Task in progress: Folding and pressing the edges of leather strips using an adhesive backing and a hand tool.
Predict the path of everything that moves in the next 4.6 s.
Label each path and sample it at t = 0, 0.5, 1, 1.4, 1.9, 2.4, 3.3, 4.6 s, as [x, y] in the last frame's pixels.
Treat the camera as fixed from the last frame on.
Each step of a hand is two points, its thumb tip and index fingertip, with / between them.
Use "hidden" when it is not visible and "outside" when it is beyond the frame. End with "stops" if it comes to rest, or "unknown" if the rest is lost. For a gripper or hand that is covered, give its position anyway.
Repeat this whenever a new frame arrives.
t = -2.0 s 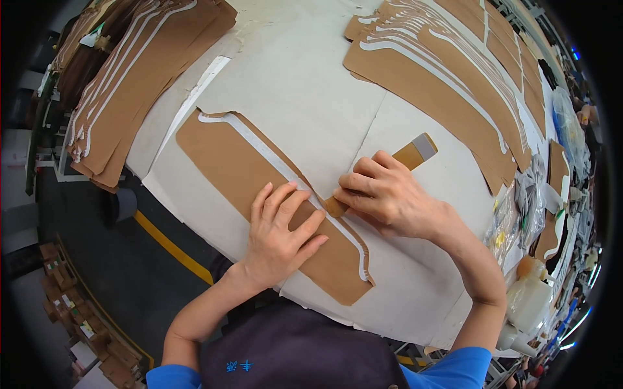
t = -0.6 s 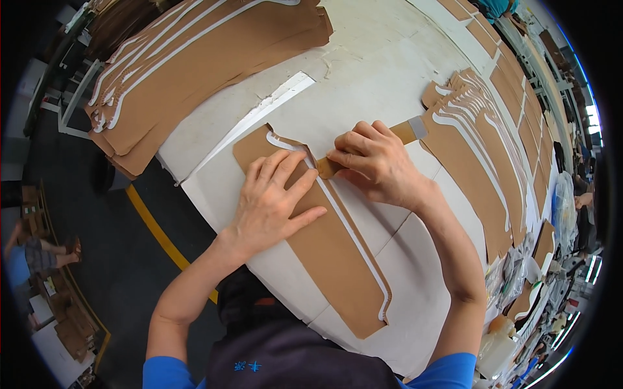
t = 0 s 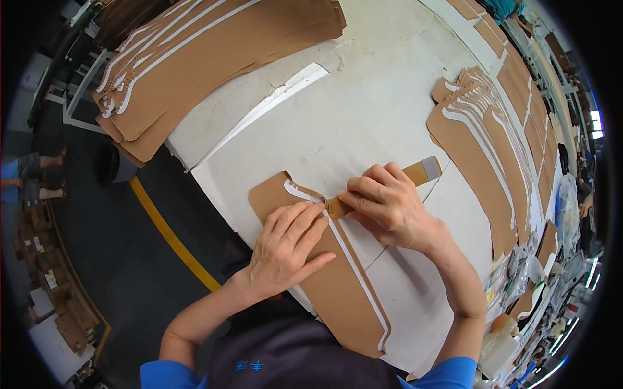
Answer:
brown leather strip with white tape: [319, 263] [319, 264] [319, 262] [323, 261] [323, 272] [330, 278] [342, 276] [326, 267]
flat bamboo folding tool: [385, 187] [377, 169] [362, 151] [376, 143] [431, 274] [442, 314] [451, 311] [451, 311]
left hand: [328, 255]/[324, 222] [325, 254]/[320, 216] [325, 255]/[320, 219] [315, 244]/[316, 210] [306, 220]/[316, 195] [290, 208]/[300, 193] [310, 199]/[320, 176] [362, 309]/[382, 302]
right hand: [354, 215]/[346, 201] [348, 205]/[343, 192] [340, 197]/[338, 189] [340, 172]/[337, 159] [406, 275]/[415, 256] [430, 301]/[442, 292] [398, 301]/[403, 302] [393, 292]/[400, 298]

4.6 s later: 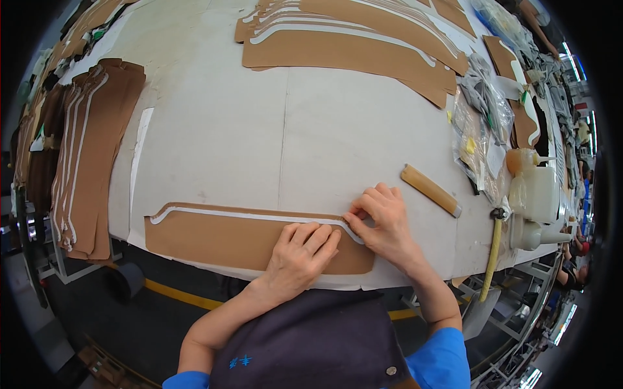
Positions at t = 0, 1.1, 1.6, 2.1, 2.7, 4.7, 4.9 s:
brown leather strip with white tape: [258, 238] [260, 239] [267, 239] [266, 238] [141, 156] [98, 156] [98, 156]
flat bamboo folding tool: [431, 190] [431, 190] [431, 190] [431, 190] [449, 186] stops
brown leather strip with white tape: [391, 25] [391, 25] [391, 25] [391, 25] [391, 25] [531, 95] [567, 81]
left hand: [330, 251]/[338, 233] [334, 247]/[342, 225] [188, 214]/[183, 190] [200, 219]/[192, 208] [86, 201]/[85, 195] [346, 31]/[330, 19] [362, 37]/[347, 33]
right hand: [347, 216]/[357, 217] [353, 216]/[359, 214] [355, 218]/[360, 217] [359, 216]/[362, 217] [439, 191]/[443, 173] [561, 102]/[555, 93] [567, 96]/[570, 89]

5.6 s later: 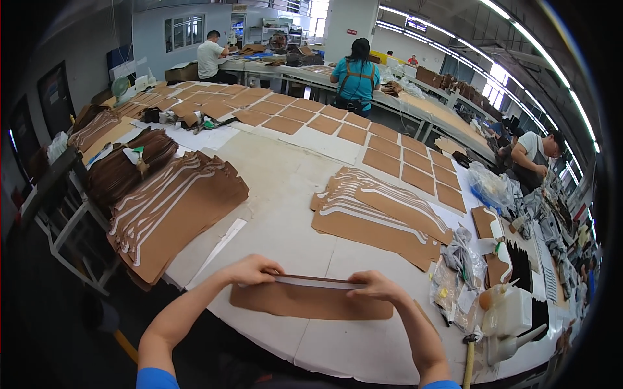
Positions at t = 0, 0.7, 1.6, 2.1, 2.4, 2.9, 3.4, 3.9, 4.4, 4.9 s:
brown leather strip with white tape: [311, 298] [290, 294] [303, 300] [304, 299] [306, 300] [304, 297] [296, 298] [314, 310] [299, 303] [300, 306]
left hand: [271, 282]/[282, 275] [350, 299]/[352, 292] [351, 300]/[352, 299] [351, 300]/[353, 300] [347, 300]/[352, 302] [339, 310]/[347, 300] [325, 311]/[335, 302] [243, 289]/[236, 269] [251, 289]/[246, 276] [258, 301]/[252, 283]
right hand: [345, 295]/[345, 285] [359, 302]/[358, 300] [360, 306]/[359, 303] [361, 306]/[359, 303] [365, 310]/[360, 304] [357, 309]/[355, 298] [367, 320]/[358, 302] [404, 316]/[401, 311] [273, 279]/[267, 272] [266, 281]/[260, 279]

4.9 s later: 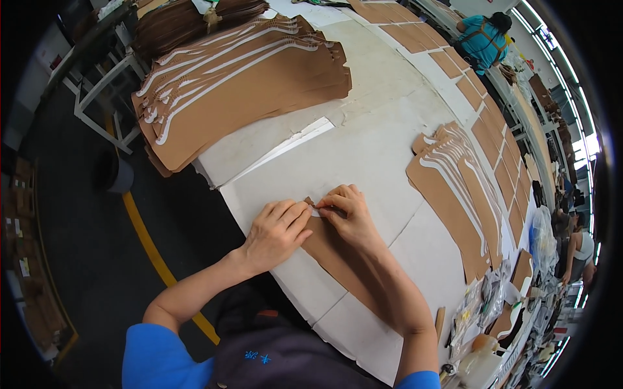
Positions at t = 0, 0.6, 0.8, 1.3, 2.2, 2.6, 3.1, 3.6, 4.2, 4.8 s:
flat bamboo folding tool: [440, 323] hidden hidden hidden hidden [427, 328] [420, 312] [416, 317] stops
brown leather strip with white tape: [352, 267] [352, 266] [352, 267] [353, 268] [354, 268] [353, 250] [345, 249] [338, 249] [331, 249] [332, 250]
left hand: [304, 233]/[309, 211] [301, 229]/[310, 207] [303, 225]/[313, 201] [302, 225]/[312, 208] [291, 193]/[296, 189] [365, 236]/[380, 227] [369, 299]/[384, 288] [361, 308]/[379, 296] [352, 310]/[375, 301] [354, 302]/[375, 301]
right hand: [323, 212]/[319, 207] [334, 220]/[315, 212] [333, 219]/[313, 211] [335, 215]/[328, 211] [427, 292]/[435, 279] [417, 325]/[430, 314] [390, 311]/[396, 295] [383, 317]/[392, 302] [384, 322]/[392, 304] [384, 324]/[391, 306]

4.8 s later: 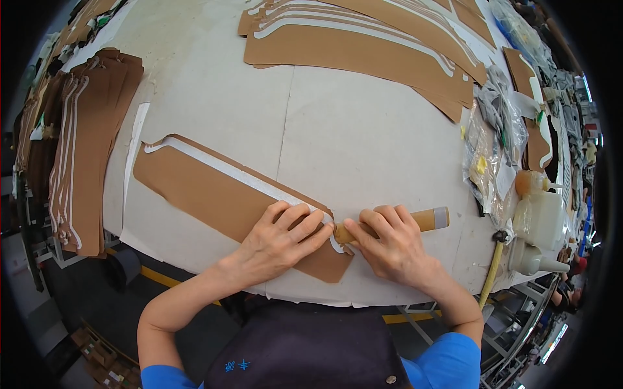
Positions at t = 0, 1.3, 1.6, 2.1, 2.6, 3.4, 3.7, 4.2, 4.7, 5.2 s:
flat bamboo folding tool: [392, 225] [387, 197] [383, 191] [383, 188] [371, 170] [351, 170] [339, 162] [310, 144] [273, 122] [232, 105]
brown leather strip with white tape: [239, 204] [241, 207] [241, 207] [241, 207] [241, 207] [233, 211] [233, 212] [230, 209] [228, 203] [224, 202]
left hand: [307, 240]/[327, 225] [306, 238]/[321, 224] [306, 241]/[321, 224] [302, 242]/[320, 224] [306, 240]/[314, 220] [295, 242]/[294, 219] [288, 240]/[283, 215] [265, 226]/[254, 198] [242, 206]/[227, 178] [222, 188]/[201, 161]
right hand: [363, 243]/[351, 220] [359, 225]/[344, 210] [359, 221]/[343, 207] [359, 221]/[342, 208] [361, 215]/[335, 202] [346, 215]/[316, 205] [335, 206]/[305, 199] [298, 188]/[276, 181] [262, 165]/[240, 159] [226, 144]/[206, 141]

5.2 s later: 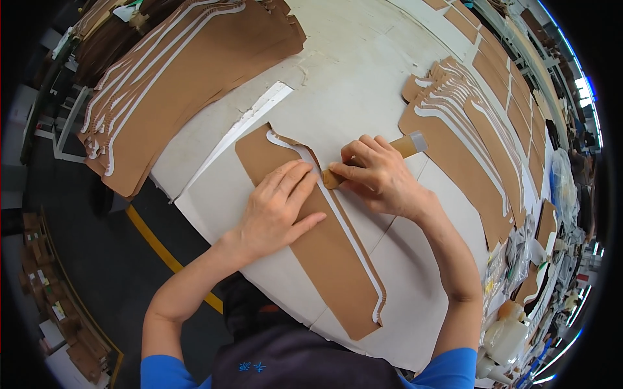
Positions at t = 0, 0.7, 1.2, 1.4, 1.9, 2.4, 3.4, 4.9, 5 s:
flat bamboo folding tool: [376, 159] [369, 176] [370, 186] [368, 184] [363, 171] [353, 160] [421, 272] [444, 301] [444, 301]
brown leather strip with white tape: [314, 231] [311, 256] [312, 267] [309, 266] [308, 261] [308, 259] [311, 271] [193, 77] [193, 77]
left hand: [317, 218]/[316, 184] [319, 244]/[312, 206] [312, 251]/[311, 215] [308, 247]/[310, 212] [308, 248]/[310, 215] [306, 248]/[309, 217] [291, 223]/[301, 193] [229, 92]/[231, 74] [269, 99]/[273, 82]
right hand: [347, 185]/[335, 172] [341, 200]/[327, 184] [341, 213]/[329, 200] [342, 211]/[327, 198] [338, 205]/[325, 193] [331, 197]/[320, 190] [396, 272]/[403, 251] [464, 170]/[469, 163] [470, 156]/[475, 150]

